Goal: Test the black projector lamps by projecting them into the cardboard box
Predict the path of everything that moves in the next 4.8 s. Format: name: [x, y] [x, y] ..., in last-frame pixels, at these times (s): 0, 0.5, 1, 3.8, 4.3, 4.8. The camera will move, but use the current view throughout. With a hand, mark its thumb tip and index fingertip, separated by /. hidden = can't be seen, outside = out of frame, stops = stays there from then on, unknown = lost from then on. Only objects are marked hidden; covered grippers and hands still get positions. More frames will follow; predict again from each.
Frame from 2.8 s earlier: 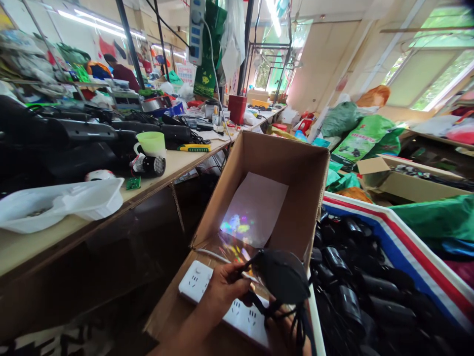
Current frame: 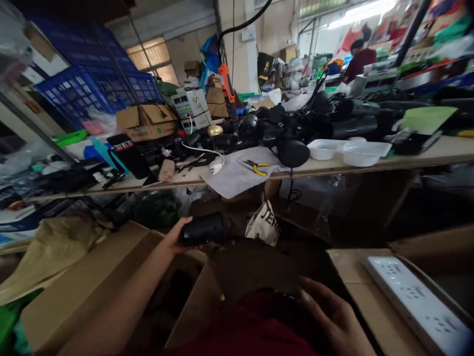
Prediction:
black projector lamp with cord: [203, 230] [306, 259] [296, 268] hidden hidden hidden
left hand: [195, 218]/[203, 225] [282, 253]/[300, 230] [274, 234]/[308, 231] unknown
right hand: [305, 293]/[300, 282] [400, 297]/[372, 301] [329, 245]/[323, 239] unknown

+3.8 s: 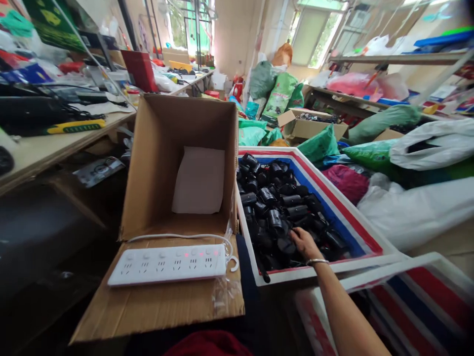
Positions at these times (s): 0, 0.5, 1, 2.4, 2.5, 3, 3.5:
black projector lamp with cord: [286, 249] [281, 233] [252, 234] [221, 292] [209, 277] [140, 215] [139, 218]
right hand: [287, 228]/[286, 230] [333, 198]/[322, 197] [320, 240]/[313, 214] [253, 325]/[239, 283] [258, 336]/[238, 287] [232, 252]/[231, 246] [209, 252]/[213, 253]

